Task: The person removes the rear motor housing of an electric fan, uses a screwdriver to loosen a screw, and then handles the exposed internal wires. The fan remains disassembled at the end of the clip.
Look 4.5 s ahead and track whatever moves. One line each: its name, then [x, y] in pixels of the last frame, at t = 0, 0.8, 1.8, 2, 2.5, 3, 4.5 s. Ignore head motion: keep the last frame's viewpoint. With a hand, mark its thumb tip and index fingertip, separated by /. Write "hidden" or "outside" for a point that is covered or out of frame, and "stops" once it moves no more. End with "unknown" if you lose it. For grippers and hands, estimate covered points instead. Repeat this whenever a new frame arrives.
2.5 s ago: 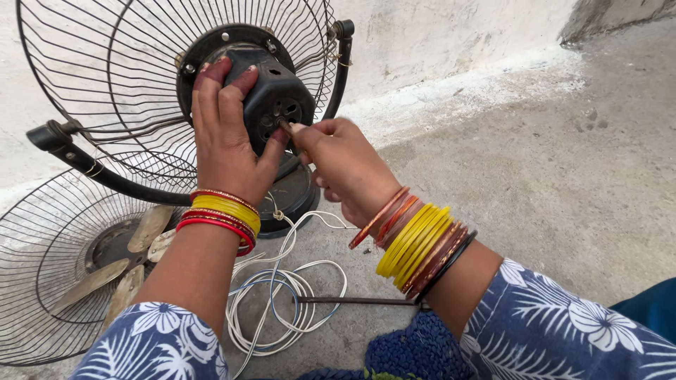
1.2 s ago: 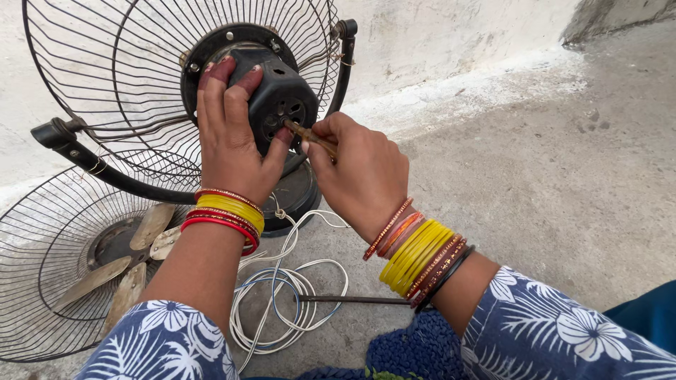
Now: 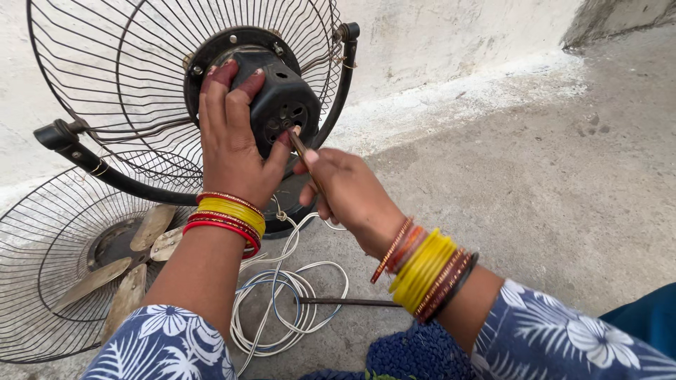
black motor housing cover: [278, 100] [280, 99] [277, 85] [278, 85] [278, 94] [281, 97] [298, 158]
wooden-handled screwdriver: [300, 149] [321, 266] stops
left hand: [290, 135]/[256, 79] [293, 132]/[258, 77] [289, 117]/[257, 73] [285, 113]/[257, 65] [293, 120]/[250, 73] [298, 116]/[253, 67] [318, 191]/[263, 123]
right hand: [312, 155]/[298, 177] [290, 147]/[331, 92] [256, 106]/[290, 61] [257, 105]/[292, 60] [262, 118]/[301, 70] [270, 113]/[305, 72] [285, 181]/[315, 115]

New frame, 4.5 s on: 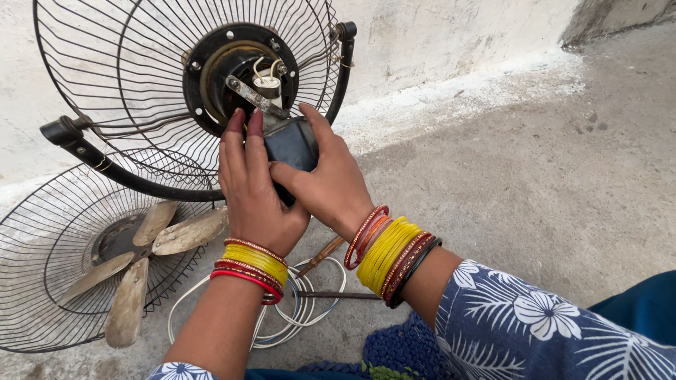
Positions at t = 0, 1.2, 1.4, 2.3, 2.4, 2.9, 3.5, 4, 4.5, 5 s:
black motor housing cover: [289, 148] [333, 174] [346, 177] [388, 181] [392, 181] [397, 181] [412, 175] stops
left hand: [310, 181]/[254, 112] [346, 193]/[291, 170] [354, 197]/[299, 169] [386, 205]/[345, 167] [386, 207]/[348, 165] [395, 207]/[362, 164] [373, 184]/[359, 148] [282, 148]/[255, 101] [266, 142]/[250, 69] [263, 117]/[261, 48]
right hand: [276, 170]/[306, 106] [314, 196]/[342, 145] [330, 188]/[357, 155] [382, 192]/[394, 161] [384, 192]/[397, 162] [382, 194]/[398, 167] [370, 175]/[378, 134] [310, 150]/[317, 78] [288, 134]/[281, 58] [291, 124]/[279, 70]

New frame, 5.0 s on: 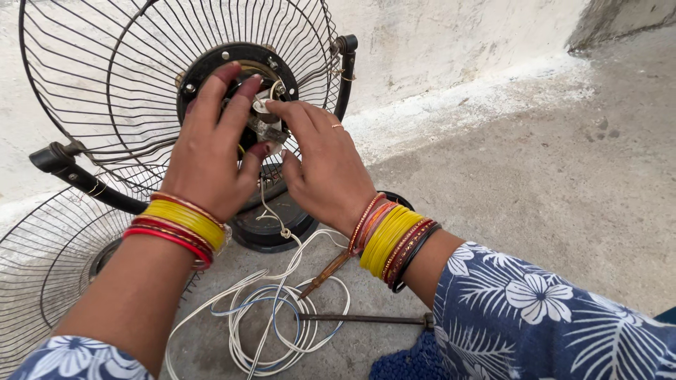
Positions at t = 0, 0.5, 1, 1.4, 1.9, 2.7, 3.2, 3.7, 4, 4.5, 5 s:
left hand: [259, 147]/[256, 85] [241, 124]/[258, 99] [235, 116]/[250, 98] [248, 130]/[253, 107] [278, 112]/[260, 98] [271, 80]/[260, 79] [256, 80]/[254, 68] [255, 72]/[251, 65] [247, 65]/[239, 69] stops
right hand: [286, 153]/[273, 103] [282, 150]/[283, 101] [294, 150]/[282, 77] [309, 139]/[280, 79] [296, 104]/[283, 85] [295, 103]/[290, 78] [298, 106]/[293, 80] [300, 94]/[296, 88] [302, 85]/[296, 73] [286, 88]/[284, 92] [274, 86]/[279, 57]

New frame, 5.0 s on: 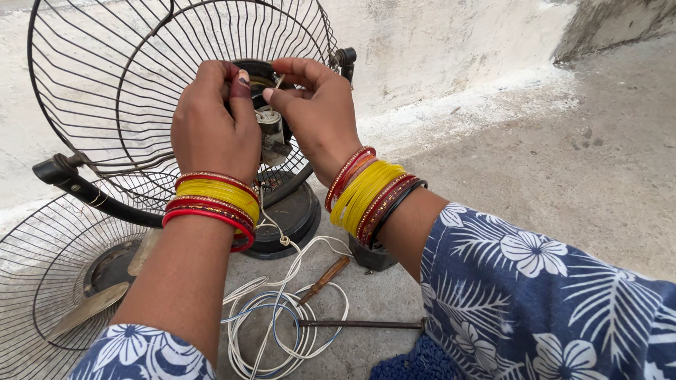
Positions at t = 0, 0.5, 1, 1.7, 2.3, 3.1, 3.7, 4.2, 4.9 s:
yellow motor wire: [244, 160] [244, 160] [244, 160] [238, 164] [245, 186] [256, 185] [261, 185] [265, 186] [266, 187]
white power cord: [270, 325] [270, 325] [270, 325] [270, 325] [270, 325] [270, 325] [281, 331] [286, 332] [290, 328]
white capacitor wires: [276, 88] [264, 100] stops
left hand: [240, 77]/[233, 82] [237, 99]/[231, 80] [253, 164]/[222, 139] [251, 167]/[237, 161] [256, 202]/[262, 198] [268, 236]/[269, 216] [276, 236]/[276, 235] [287, 244]/[290, 238] [281, 232]/[280, 205]
right hand: [268, 96]/[273, 68] [265, 119]/[281, 72] [264, 163]/[280, 125] [271, 172]/[283, 140] [261, 191]/[249, 195] [263, 208]/[259, 209] [276, 227]/[274, 222] [285, 231]/[284, 224] [289, 229]/[286, 224]

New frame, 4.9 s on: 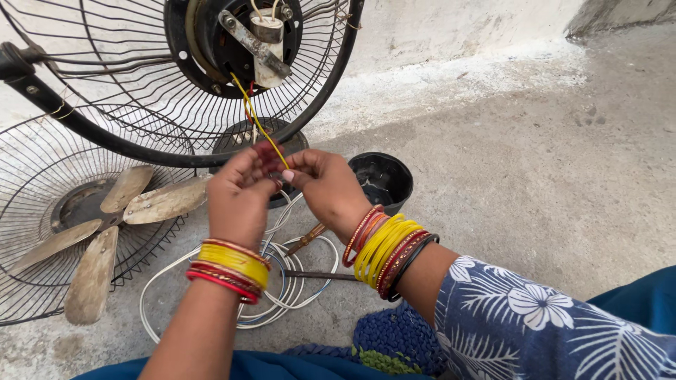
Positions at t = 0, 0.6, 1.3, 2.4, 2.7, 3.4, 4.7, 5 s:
yellow motor wire: [260, 125] [269, 140] [248, 113] [256, 97] [259, 100] [262, 116] stops
left hand: [274, 177]/[274, 147] [269, 100]/[259, 78] [254, 122]/[257, 112] [264, 129]/[269, 108] [268, 134]/[269, 126] [273, 160]/[280, 148] [279, 168]/[283, 155] [275, 174]/[275, 152]
right hand: [283, 174]/[280, 168] [284, 175]/[282, 169] [274, 114]/[270, 101] [261, 120]/[261, 112] [271, 131]/[268, 121] [276, 163]/[268, 154] [290, 163]/[288, 169] [293, 164]/[289, 172]

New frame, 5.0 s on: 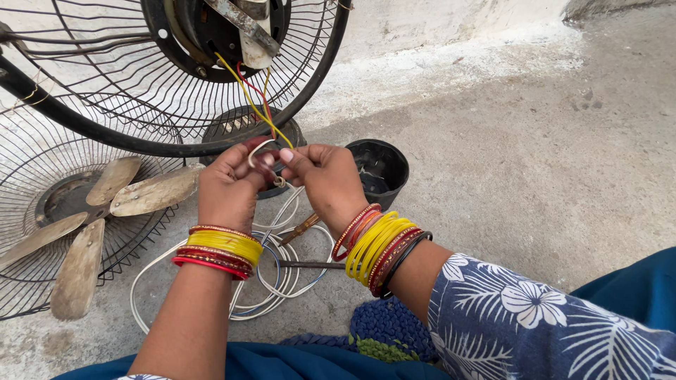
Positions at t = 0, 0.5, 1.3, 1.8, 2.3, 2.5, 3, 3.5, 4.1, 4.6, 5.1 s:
left hand: [267, 166]/[266, 143] [249, 170]/[239, 131] [272, 176]/[282, 146] [265, 166]/[272, 146] [275, 155]/[277, 144] [270, 162]/[279, 148] [283, 165]/[283, 163] [289, 175]/[285, 133] [286, 170]/[294, 156] [282, 178]/[287, 157] [285, 183]/[288, 158]
right hand: [285, 155]/[281, 163] [276, 166]/[280, 168] [284, 160]/[279, 168] [302, 159]/[297, 150] [285, 168]/[284, 157] [289, 167]/[290, 153] [292, 165]/[285, 155] [297, 173]/[285, 162] [304, 173]/[299, 162] [301, 179]/[292, 170] [302, 180]/[297, 172]

